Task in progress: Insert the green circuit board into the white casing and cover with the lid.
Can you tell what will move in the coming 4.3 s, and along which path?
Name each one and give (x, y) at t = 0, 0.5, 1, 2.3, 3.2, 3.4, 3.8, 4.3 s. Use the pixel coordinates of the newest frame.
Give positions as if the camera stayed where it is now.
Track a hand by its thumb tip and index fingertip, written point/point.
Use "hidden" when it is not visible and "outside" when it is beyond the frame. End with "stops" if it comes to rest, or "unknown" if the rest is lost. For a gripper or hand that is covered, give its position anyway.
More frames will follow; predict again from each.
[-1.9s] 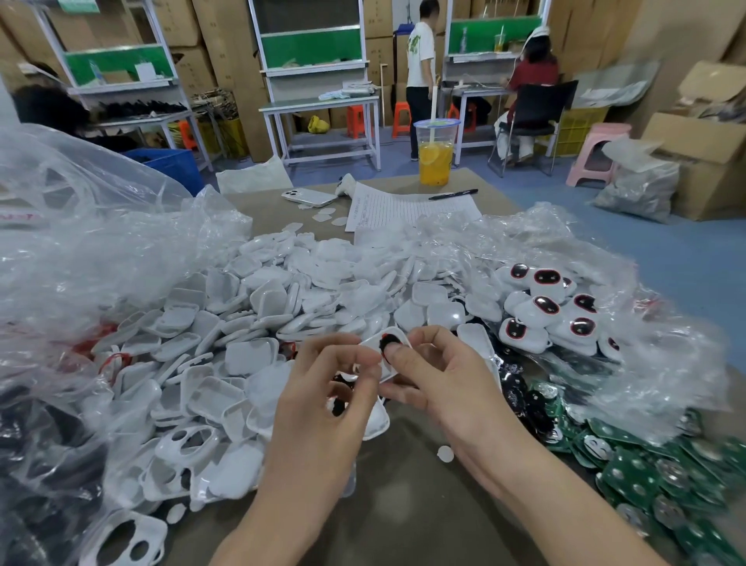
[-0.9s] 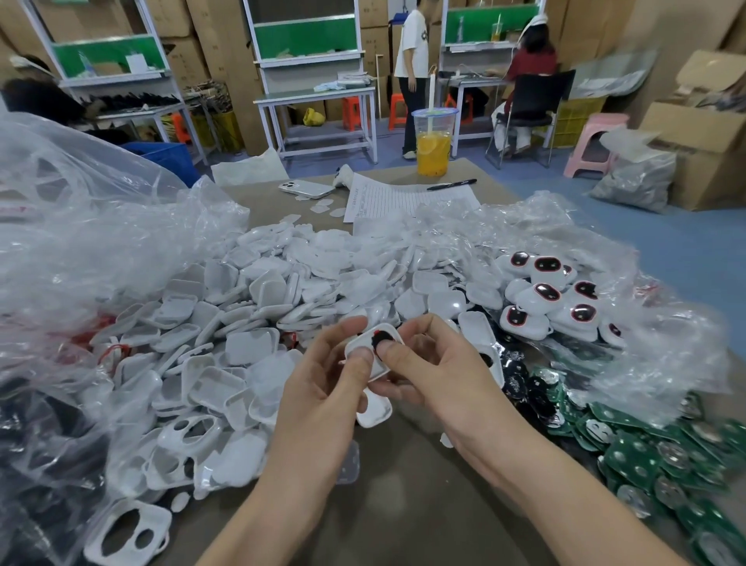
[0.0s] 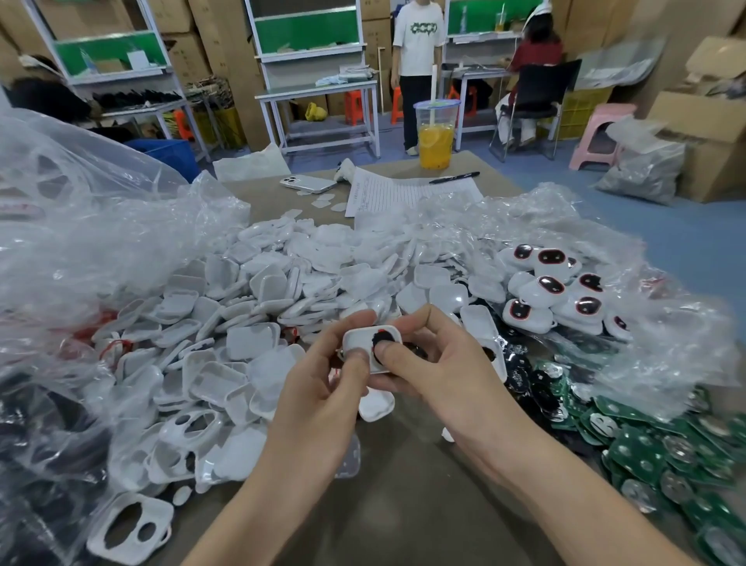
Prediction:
white casing with black window: (372, 348) (376, 351) (379, 369) (408, 492) (408, 494) (405, 494) (410, 491) (413, 495)
left hand: (361, 348)/(384, 318) (361, 348)/(382, 327) (371, 372)/(374, 357) (370, 533)/(398, 520) (376, 557)/(401, 495) (369, 548)/(389, 499) (366, 528)/(387, 507) (380, 537)/(399, 514)
right hand: (378, 346)/(385, 340) (381, 341)/(388, 341) (386, 353)/(393, 357) (418, 456)/(404, 445) (415, 464)/(397, 454) (412, 462)/(397, 457) (402, 466)/(396, 455) (411, 473)/(400, 472)

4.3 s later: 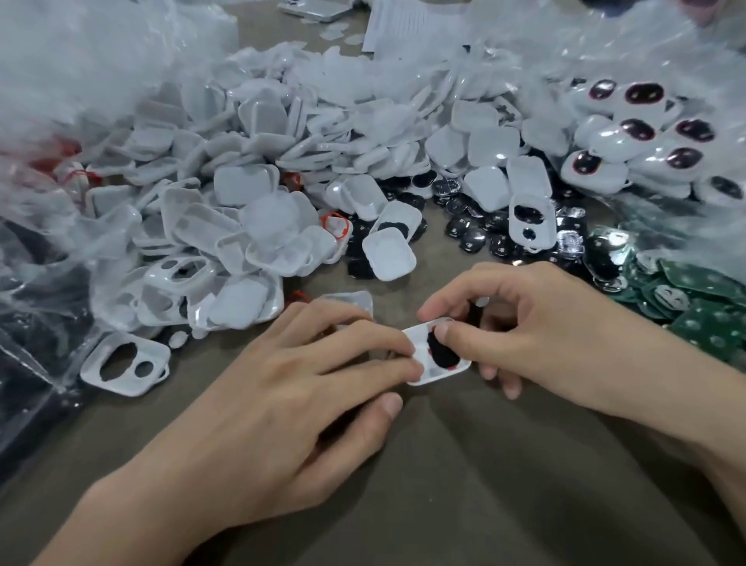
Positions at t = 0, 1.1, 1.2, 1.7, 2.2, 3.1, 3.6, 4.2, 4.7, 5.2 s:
translucent plastic insert: (349, 306) (349, 306) (349, 306) (344, 313) (344, 313) (346, 313) (389, 250) (403, 226) (395, 224) (406, 225)
left hand: (394, 387)/(414, 370) (341, 317)/(345, 291) (329, 316)/(327, 289) (326, 321)/(340, 305) (326, 323)/(341, 306) (346, 318)/(357, 288) (360, 230)/(385, 189) (376, 222)/(385, 179) (360, 216)/(372, 175) (381, 234)/(391, 191)
right hand: (433, 329)/(420, 328) (440, 302)/(425, 310) (438, 291)/(428, 301) (440, 290)/(421, 335) (430, 313)/(420, 355) (447, 185)/(414, 200) (404, 215)/(383, 209) (433, 202)/(406, 193) (424, 213)/(404, 185) (440, 196)/(417, 176)

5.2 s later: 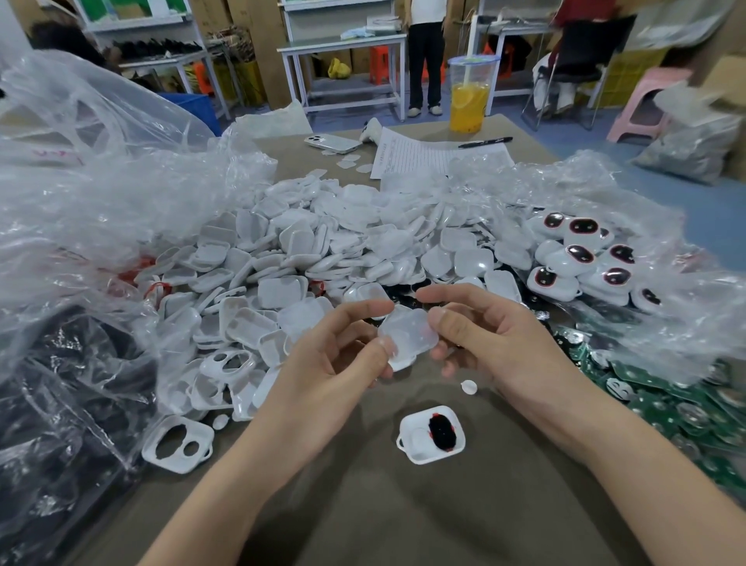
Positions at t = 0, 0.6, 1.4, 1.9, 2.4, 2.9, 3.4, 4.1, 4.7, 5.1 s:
translucent plastic insert: (408, 333) (408, 338) (411, 353) (419, 431) (434, 432) (435, 422) (435, 430) (440, 436) (433, 430) (432, 430)
left hand: (390, 342)/(397, 310) (415, 360)/(408, 327) (414, 374)/(412, 373) (424, 452)/(423, 448) (439, 459)/(435, 451) (443, 442)/(439, 440) (431, 458)/(434, 458) (436, 471)/(449, 459) (411, 468)/(418, 457) (397, 444)/(410, 431)
right hand: (432, 315)/(415, 299) (428, 322)/(413, 304) (426, 333)/(411, 315) (474, 412)/(445, 373) (460, 472)/(431, 381) (452, 469)/(431, 383) (454, 468)/(432, 392) (453, 468)/(450, 450) (449, 467)/(451, 450) (450, 469)/(448, 429)

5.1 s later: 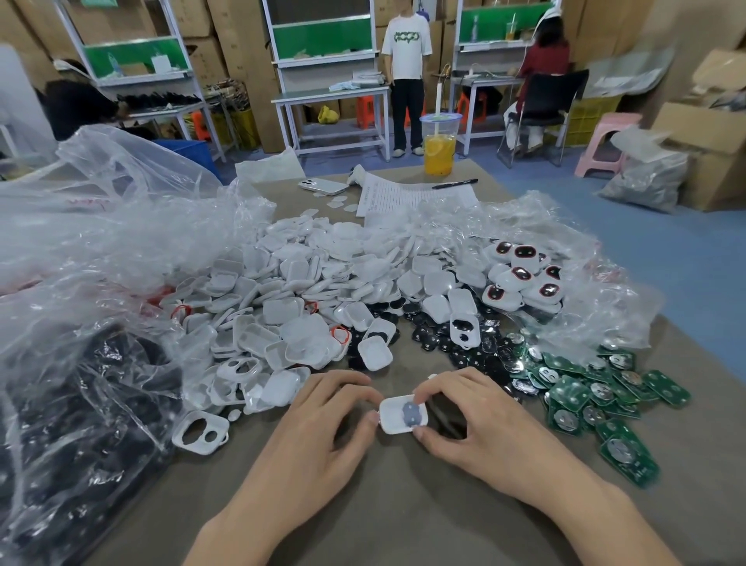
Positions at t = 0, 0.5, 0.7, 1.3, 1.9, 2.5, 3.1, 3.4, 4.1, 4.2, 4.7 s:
left hand: (374, 416)/(384, 408) (373, 412)/(383, 409) (351, 395)/(366, 384) (339, 324)/(344, 316) (341, 339)/(339, 318) (325, 305)/(329, 294) (316, 318)/(320, 310) (322, 320)/(320, 305) (314, 318)/(318, 300) stops
right hand: (415, 435)/(414, 406) (415, 433)/(417, 417) (410, 434)/(404, 399) (401, 332)/(398, 308) (416, 323)/(401, 306) (442, 292)/(430, 258) (464, 291)/(445, 270) (503, 290)/(484, 262) (547, 402)/(546, 384) (529, 401)/(574, 360) (521, 367)/(525, 350)

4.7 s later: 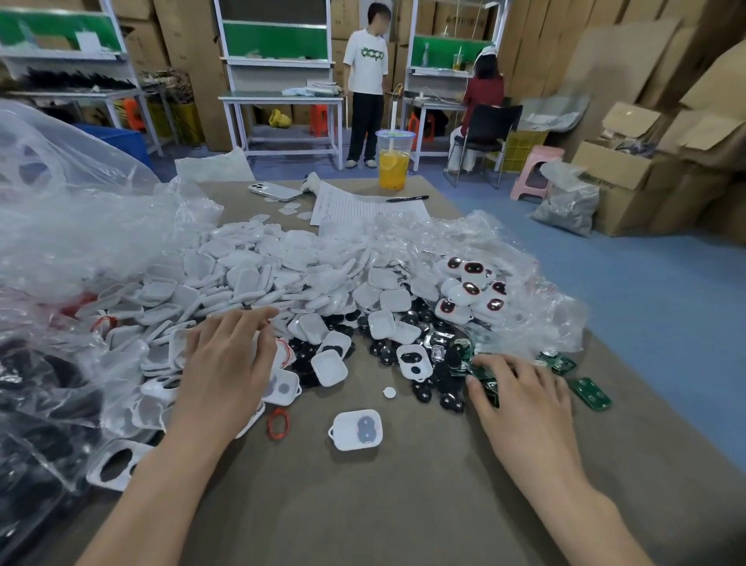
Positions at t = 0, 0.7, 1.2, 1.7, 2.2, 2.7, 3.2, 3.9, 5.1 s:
green circuit board: (483, 376) (415, 323) (331, 313) (331, 317) (327, 333) (318, 339) (317, 338) (336, 328) (332, 328)
left hand: (263, 334)/(272, 317) (268, 329)/(279, 316) (332, 332)/(332, 327) (306, 325)/(318, 310) (306, 320)/(320, 337) (298, 320)/(305, 341) (289, 323)/(305, 342) (314, 328)/(323, 330) (313, 336)/(312, 348)
right hand: (471, 379)/(475, 363) (427, 321)/(408, 310) (334, 310)/(327, 301) (344, 309)/(332, 324) (333, 321)/(323, 329) (328, 332)/(317, 338) (326, 332)/(316, 335) (323, 334)/(318, 323) (320, 342)/(319, 329)

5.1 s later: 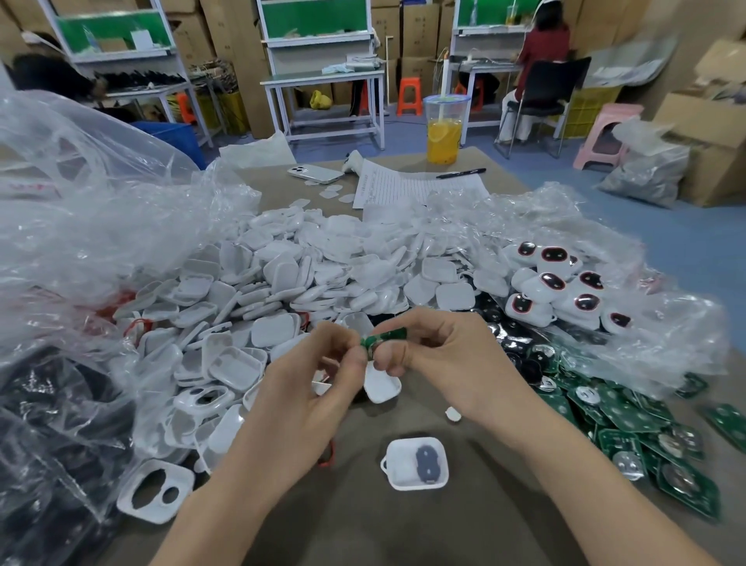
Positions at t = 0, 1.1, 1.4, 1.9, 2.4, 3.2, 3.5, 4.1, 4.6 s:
green circuit board: (384, 340) (374, 356) (393, 324) (410, 311) (391, 315) (380, 325) (377, 323) (383, 326) (377, 330)
left hand: (360, 351)/(359, 364) (343, 330)/(360, 362) (331, 317)/(350, 338) (301, 156)/(273, 135) (378, 326)/(379, 305) (355, 329)/(371, 321) (352, 323)/(367, 315) (362, 332)/(373, 318) (356, 319)/(366, 329)
right hand: (368, 356)/(367, 342) (360, 365)/(368, 360) (382, 328)/(386, 323) (405, 312)/(399, 303) (388, 322)/(389, 307) (403, 313)/(376, 300) (402, 319)/(374, 299) (391, 341)/(386, 341) (383, 335)/(370, 314)

